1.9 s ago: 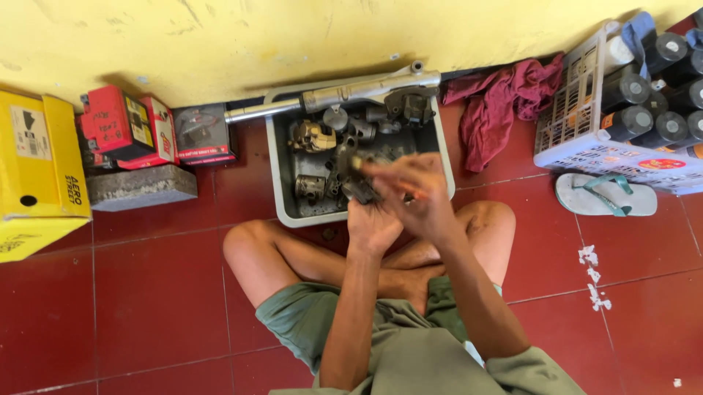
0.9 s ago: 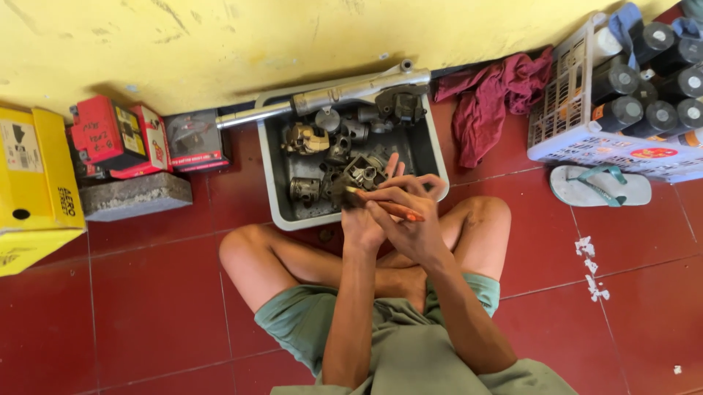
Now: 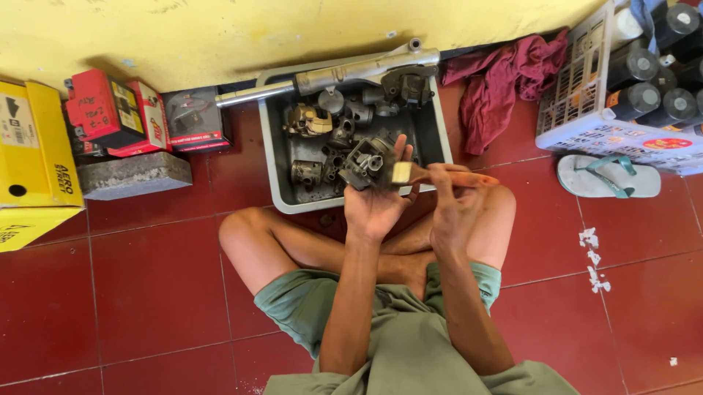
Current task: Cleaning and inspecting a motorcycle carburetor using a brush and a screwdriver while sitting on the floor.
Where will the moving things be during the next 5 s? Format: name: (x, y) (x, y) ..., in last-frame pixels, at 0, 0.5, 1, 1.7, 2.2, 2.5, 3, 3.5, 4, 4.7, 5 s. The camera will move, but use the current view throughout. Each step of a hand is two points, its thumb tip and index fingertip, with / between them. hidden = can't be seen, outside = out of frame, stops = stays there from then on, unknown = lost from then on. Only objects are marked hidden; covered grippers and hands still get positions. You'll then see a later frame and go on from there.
grey metal carburetor: (368, 163) (368, 163) (364, 163) (364, 172) (364, 173) (359, 174) (360, 173) (369, 174) (362, 173) stops
orange-handled paintbrush: (433, 176) (439, 169) (441, 182) (424, 175) (426, 172) (421, 180) (428, 176) (410, 158) (406, 161) (417, 151) (413, 159)
left hand: (358, 159)/(383, 139) (362, 161)/(382, 147) (353, 158)/(378, 139) (356, 162)/(385, 147) (354, 165)/(380, 153) (345, 168)/(378, 154) (342, 173)/(378, 157) (357, 164)/(373, 150) (352, 162)/(368, 149) (341, 167)/(376, 158) (345, 168)/(373, 159)
right hand: (424, 167)/(428, 169) (437, 160)/(438, 171) (438, 181)/(452, 181) (410, 179)/(418, 172) (415, 179)/(421, 177) (409, 189)/(412, 182) (415, 179)/(419, 176) (397, 158)/(404, 154) (396, 160)/(400, 153) (407, 148)/(415, 148) (405, 151)/(411, 152)

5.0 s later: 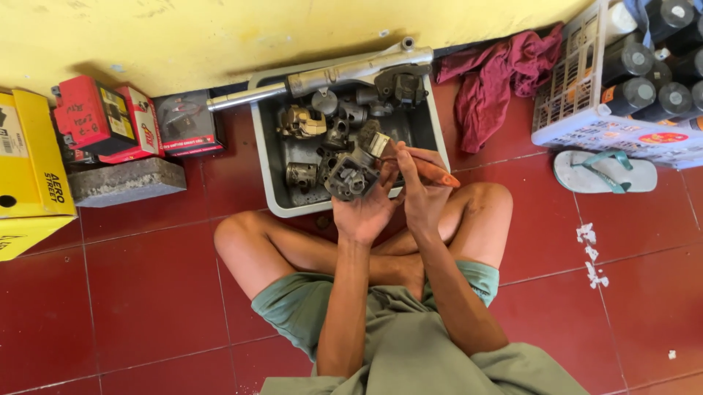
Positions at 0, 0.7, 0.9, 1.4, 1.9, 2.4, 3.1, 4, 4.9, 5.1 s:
grey metal carburetor: (353, 176) (351, 177) (350, 177) (352, 176) (345, 174) (349, 178) (347, 175) (355, 184) (363, 187) (366, 185)
orange-handled paintbrush: (405, 159) (411, 158) (392, 164) (398, 162) (420, 159) (416, 179) (412, 172) (427, 161) (406, 178) (411, 173)
left hand: (338, 170)/(366, 160) (341, 172)/(365, 159) (342, 168)/(367, 153) (343, 171)/(369, 156) (333, 171)/(360, 152) (338, 173)/(361, 157) (337, 169)/(367, 137) (342, 180)/(365, 145) (357, 174)/(378, 150) (362, 181)/(370, 175)
right hand: (397, 151)/(403, 152) (406, 149)/(404, 152) (382, 168)/(388, 159) (388, 165)/(393, 159) (411, 152)/(412, 150) (407, 173)/(407, 171) (405, 167)/(408, 170) (423, 159)/(425, 167) (391, 181)/(396, 186) (397, 172)/(398, 173)

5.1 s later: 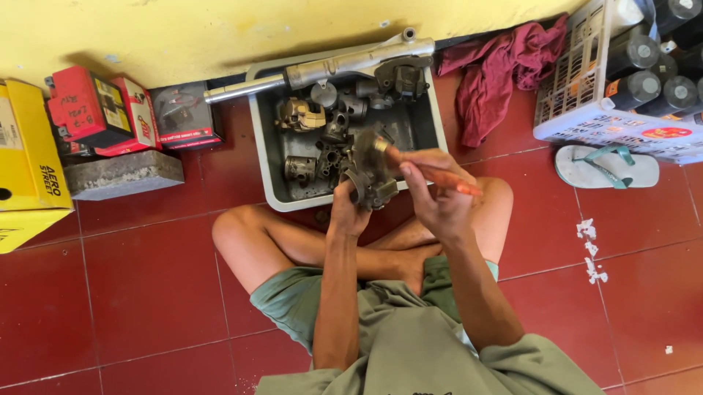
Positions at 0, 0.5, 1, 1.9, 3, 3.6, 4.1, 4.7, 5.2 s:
grey metal carburetor: (369, 178) (362, 173) (366, 175) (370, 170) (368, 169) (347, 167) (339, 166) stops
orange-handled paintbrush: (415, 166) (422, 178) (406, 173) (420, 171) (431, 167) (414, 170) (410, 179) (407, 172) (404, 196)
left hand: (365, 173)/(373, 167) (363, 166)/(363, 164) (357, 160)/(357, 160) (358, 168)/(375, 159) (342, 169)/(371, 167) (320, 163)/(361, 158) (326, 171)/(355, 142) (309, 169)/(350, 145) (320, 166)/(344, 144)
right hand: (401, 165)/(402, 165) (404, 175)/(405, 183) (389, 179)/(395, 173) (405, 179)/(410, 172) (412, 172)/(416, 167) (396, 173)/(403, 167) (398, 183)/(400, 177) (395, 176)/(395, 167) (393, 203)/(392, 196)

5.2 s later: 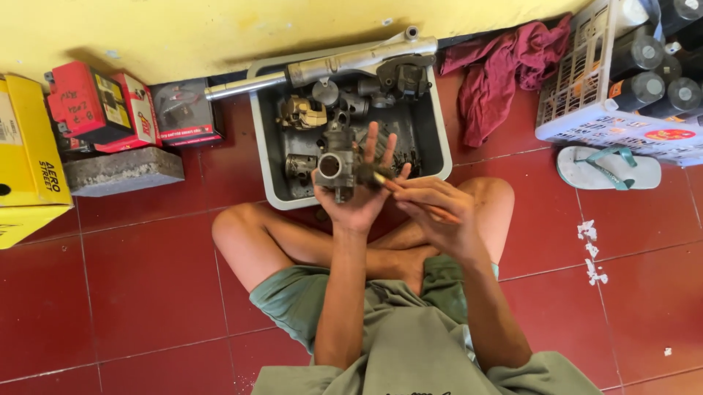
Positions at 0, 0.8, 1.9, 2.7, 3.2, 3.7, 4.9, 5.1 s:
grey metal carburetor: (338, 163) (357, 163) (370, 168) (352, 157) (361, 164) (361, 169) (342, 161) (346, 158)
orange-handled paintbrush: (406, 195) (411, 185) (434, 160) (443, 171) (425, 166) (423, 158) (447, 166) (399, 189)
left hand: (322, 164)/(346, 142) (339, 158)/(345, 153) (354, 159)/(360, 143) (315, 150)/(343, 134) (329, 151)/(357, 144) (326, 158)/(353, 151) (311, 150)/(337, 139) (316, 151)/(343, 138)
right hand: (396, 203)/(395, 196) (409, 191)/(392, 196) (440, 145)/(439, 149) (441, 177)/(447, 174) (420, 171)/(427, 166) (405, 165)/(415, 161) (435, 170)/(443, 164) (393, 200)/(401, 190)

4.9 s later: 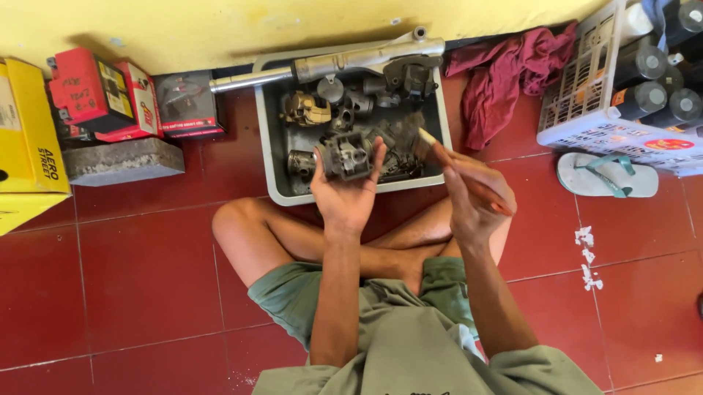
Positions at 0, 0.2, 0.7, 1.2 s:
grey metal carburetor: (346, 157) (350, 154) (355, 158) (362, 157)
orange-handled paintbrush: (453, 165) (403, 187) (395, 195) (442, 185)
left hand: (315, 145)/(342, 135) (321, 147)/(348, 134) (326, 155)/(356, 143) (329, 155)/(357, 142)
right hand: (441, 169)/(448, 163) (397, 198)/(405, 188) (386, 201)/(392, 197) (442, 191)/(454, 191)

